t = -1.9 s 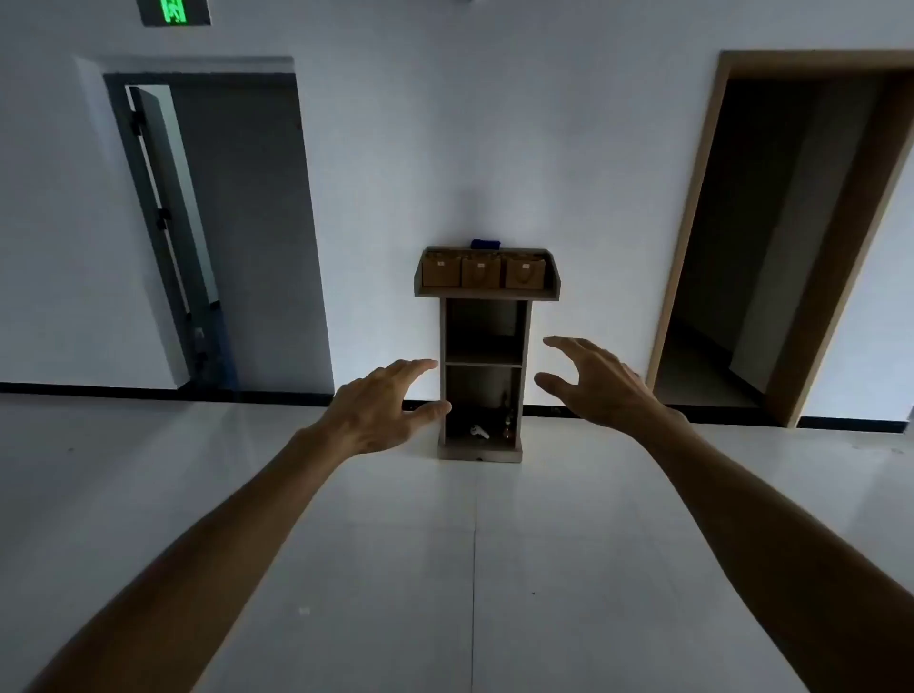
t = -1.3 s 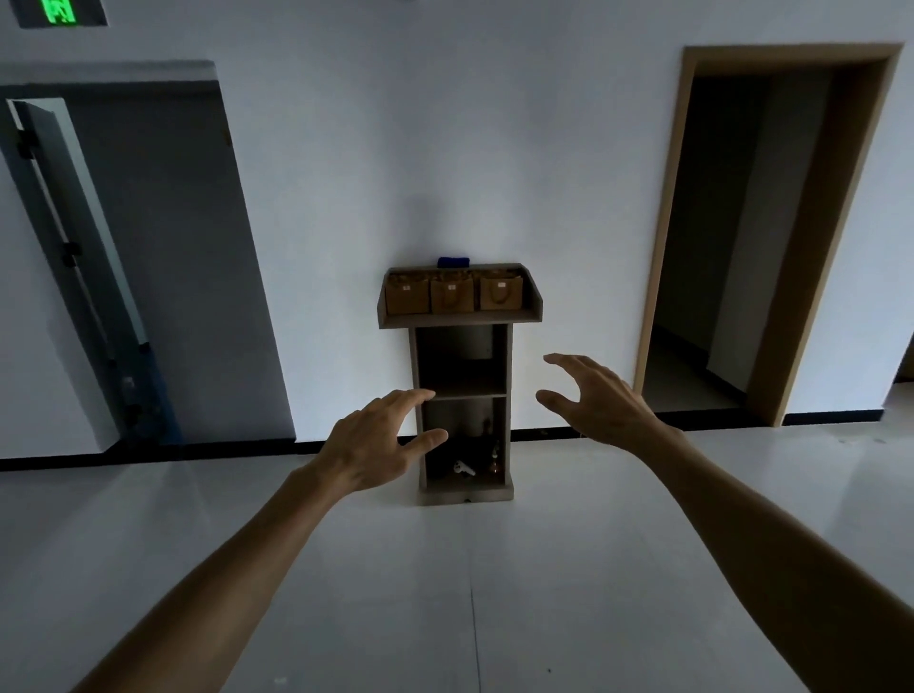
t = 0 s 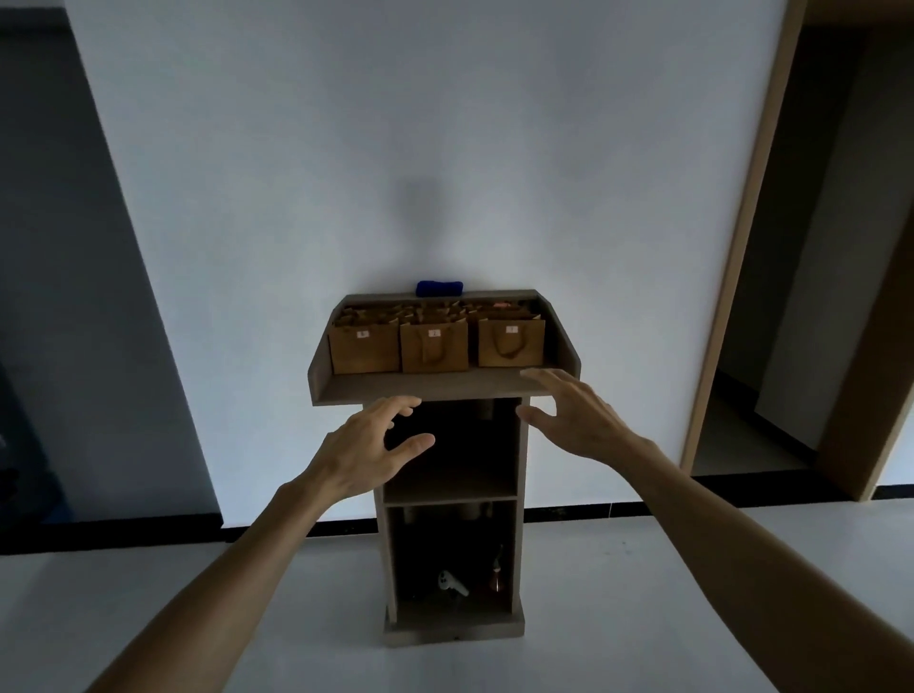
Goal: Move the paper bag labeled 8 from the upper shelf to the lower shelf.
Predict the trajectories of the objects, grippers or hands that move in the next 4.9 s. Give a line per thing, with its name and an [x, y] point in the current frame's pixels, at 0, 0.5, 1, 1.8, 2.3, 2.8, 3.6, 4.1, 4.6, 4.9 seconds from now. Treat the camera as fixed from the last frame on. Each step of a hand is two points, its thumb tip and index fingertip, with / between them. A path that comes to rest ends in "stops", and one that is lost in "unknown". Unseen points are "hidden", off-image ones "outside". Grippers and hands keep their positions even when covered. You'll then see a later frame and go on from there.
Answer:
left hand: [431, 434]/[420, 397] [443, 357]/[441, 339] [461, 332]/[457, 317] [422, 317]/[423, 307] [407, 329]/[410, 324] [408, 335]/[409, 335] [406, 332]/[409, 320] [365, 325]/[363, 324] [353, 344]/[356, 343] [351, 349]/[355, 352]
right hand: [520, 404]/[524, 367] [501, 353]/[507, 331] [499, 320]/[501, 305] [458, 314]/[455, 308] [439, 329]/[441, 329] [444, 339]/[444, 335] [440, 327]/[441, 328] [396, 319]/[394, 317] [384, 339]/[380, 335] [383, 349]/[382, 348]

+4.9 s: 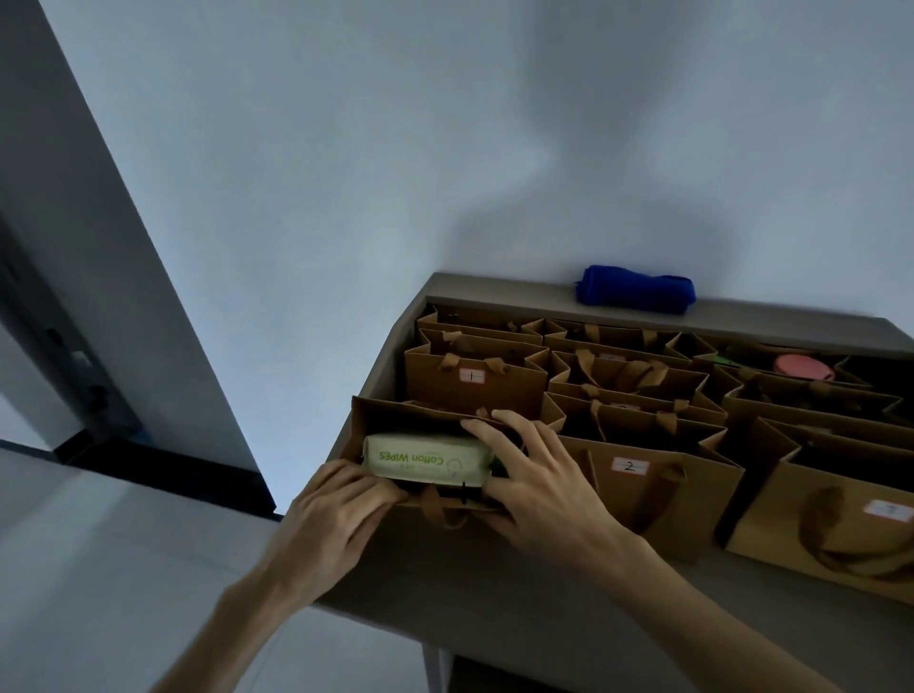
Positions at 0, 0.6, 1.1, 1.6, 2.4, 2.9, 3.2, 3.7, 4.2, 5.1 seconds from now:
brown paper bag labeled 8: [436, 472] [452, 457] [450, 453] [446, 454] [451, 467] [435, 524] [506, 680] outside outside outside
left hand: [391, 507]/[405, 501] [405, 442]/[416, 422] [385, 435]/[396, 425] [390, 446]/[400, 438] [374, 427]/[388, 382] [342, 509]/[333, 447] [429, 685]/[408, 574] outside outside [612, 668]/[610, 633]
right hand: [479, 513]/[477, 487] [457, 450]/[462, 423] [452, 446]/[427, 388] [438, 412]/[464, 422] [478, 411]/[470, 397] [465, 473]/[452, 448] [541, 609]/[525, 591] outside outside [663, 689]/[664, 673]

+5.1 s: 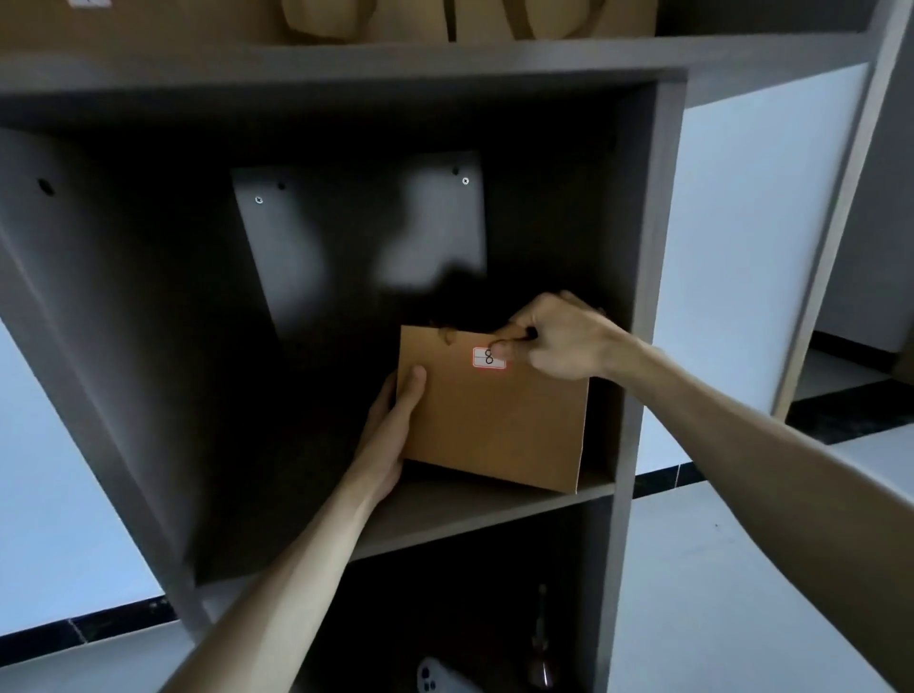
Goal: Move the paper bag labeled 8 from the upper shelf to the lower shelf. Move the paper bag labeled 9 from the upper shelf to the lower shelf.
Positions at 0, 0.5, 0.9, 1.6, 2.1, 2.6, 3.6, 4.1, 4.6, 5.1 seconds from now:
brown paper bag labeled 8: [493, 407] [507, 417] [510, 420] [550, 429] [565, 418] [565, 418] [565, 418] hidden hidden hidden
brown paper bag labeled 1: [114, 26] [114, 26] [114, 26] [114, 26] [114, 26] [114, 26] [114, 26] [114, 26] outside outside
left hand: [426, 368]/[425, 360] [461, 421]/[434, 380] [502, 439]/[459, 384] [515, 424]/[516, 395] [503, 390]/[511, 361] [522, 134]/[547, 130] outside outside outside outside
right hand: [486, 348]/[487, 345] [492, 357]/[506, 339] [487, 362]/[507, 380] [506, 348]/[530, 361] [533, 252]/[529, 259] outside outside outside outside outside

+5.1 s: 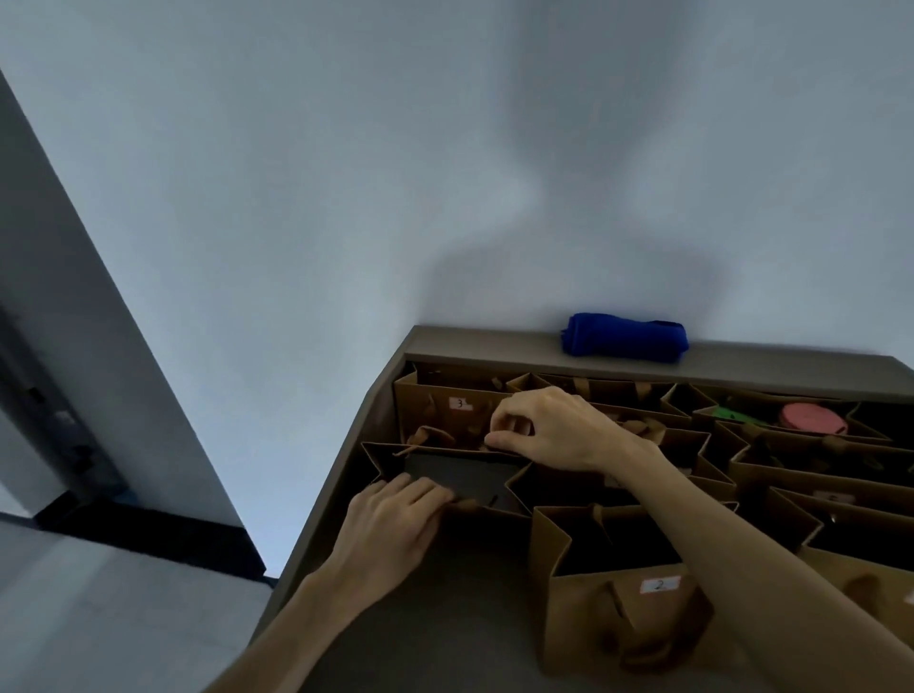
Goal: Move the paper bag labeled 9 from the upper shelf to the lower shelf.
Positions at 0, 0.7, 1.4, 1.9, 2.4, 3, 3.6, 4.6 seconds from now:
brown paper bag labeled 2: [636, 600] [636, 600] [636, 600] [636, 600] [636, 600] [636, 600] [649, 596] [471, 560]
brown paper bag labeled 1: [443, 493] [457, 474] [457, 474] [457, 474] [452, 502] [475, 452] stops
brown paper bag with number label: [454, 400] [454, 400] [461, 390] [468, 397] [454, 419] [462, 392] [453, 385] [453, 385]
left hand: [441, 532]/[456, 502] [464, 399]/[468, 394] [445, 411]/[461, 403] [446, 407]/[465, 403] [431, 449]/[451, 437] [441, 405]/[458, 398] [578, 497]/[596, 481] [435, 474]/[458, 466]
right hand: [487, 436]/[489, 429] [524, 398]/[520, 396] [515, 375]/[510, 376] [505, 398]/[496, 395] [495, 379]/[494, 376] [517, 373]/[515, 372] [657, 495]/[638, 484] [509, 478]/[495, 468]

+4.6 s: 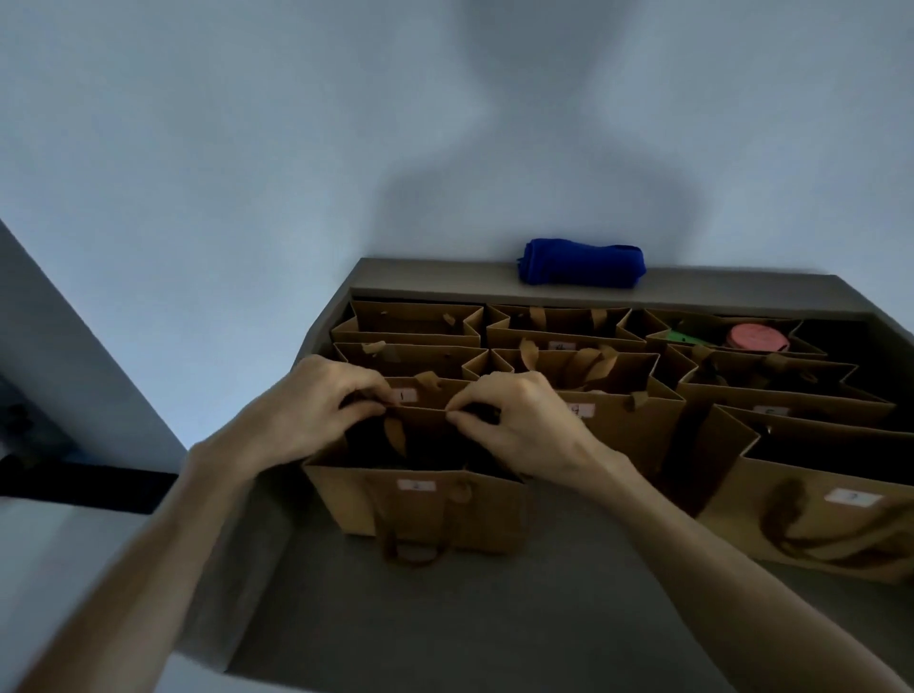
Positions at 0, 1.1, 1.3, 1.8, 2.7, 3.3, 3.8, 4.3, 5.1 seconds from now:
brown paper bag labeled 9: [593, 414] [579, 430] [589, 441] [598, 484] [670, 467] outside outside outside outside
brown paper bag labeled 2: [421, 493] [364, 489] stops
left hand: [380, 412]/[404, 401] [559, 365]/[572, 360] [571, 378]/[586, 369] [569, 385]/[578, 358] [571, 415]/[576, 399] [458, 613]/[439, 461] outside/[443, 637] outside outside
right hand: [457, 410]/[443, 402] [617, 428]/[602, 414] [629, 470]/[613, 459] [638, 446]/[620, 437] [711, 458]/[769, 320] [666, 692]/[766, 499] outside outside outside

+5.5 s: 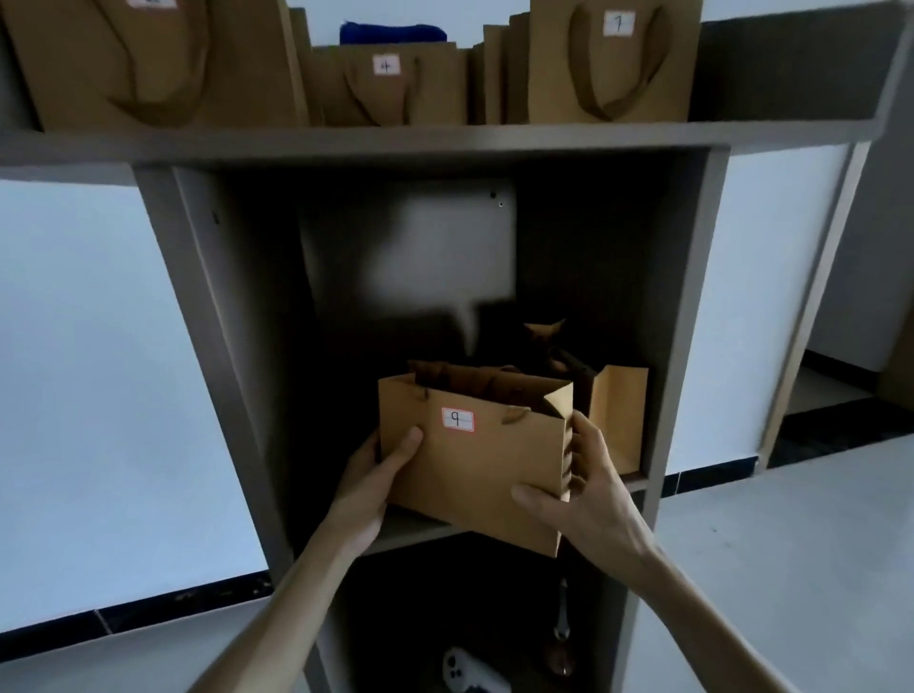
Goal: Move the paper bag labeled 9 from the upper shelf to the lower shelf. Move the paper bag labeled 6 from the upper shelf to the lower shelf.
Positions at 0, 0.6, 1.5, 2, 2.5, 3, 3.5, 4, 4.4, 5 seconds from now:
brown paper bag labeled 9: [471, 457] [507, 453] [528, 420] [536, 424] [536, 424] [536, 424] [536, 424] hidden hidden hidden
left hand: [425, 429]/[419, 411] [464, 436]/[445, 419] [489, 421]/[487, 413] [453, 450]/[461, 445] [456, 351]/[473, 359] outside outside outside outside [381, 29]/[393, 35]
right hand: [511, 498]/[558, 410] [532, 499]/[585, 424] [540, 480]/[533, 467] [570, 487]/[570, 485] [587, 294]/[583, 305] outside outside outside outside outside

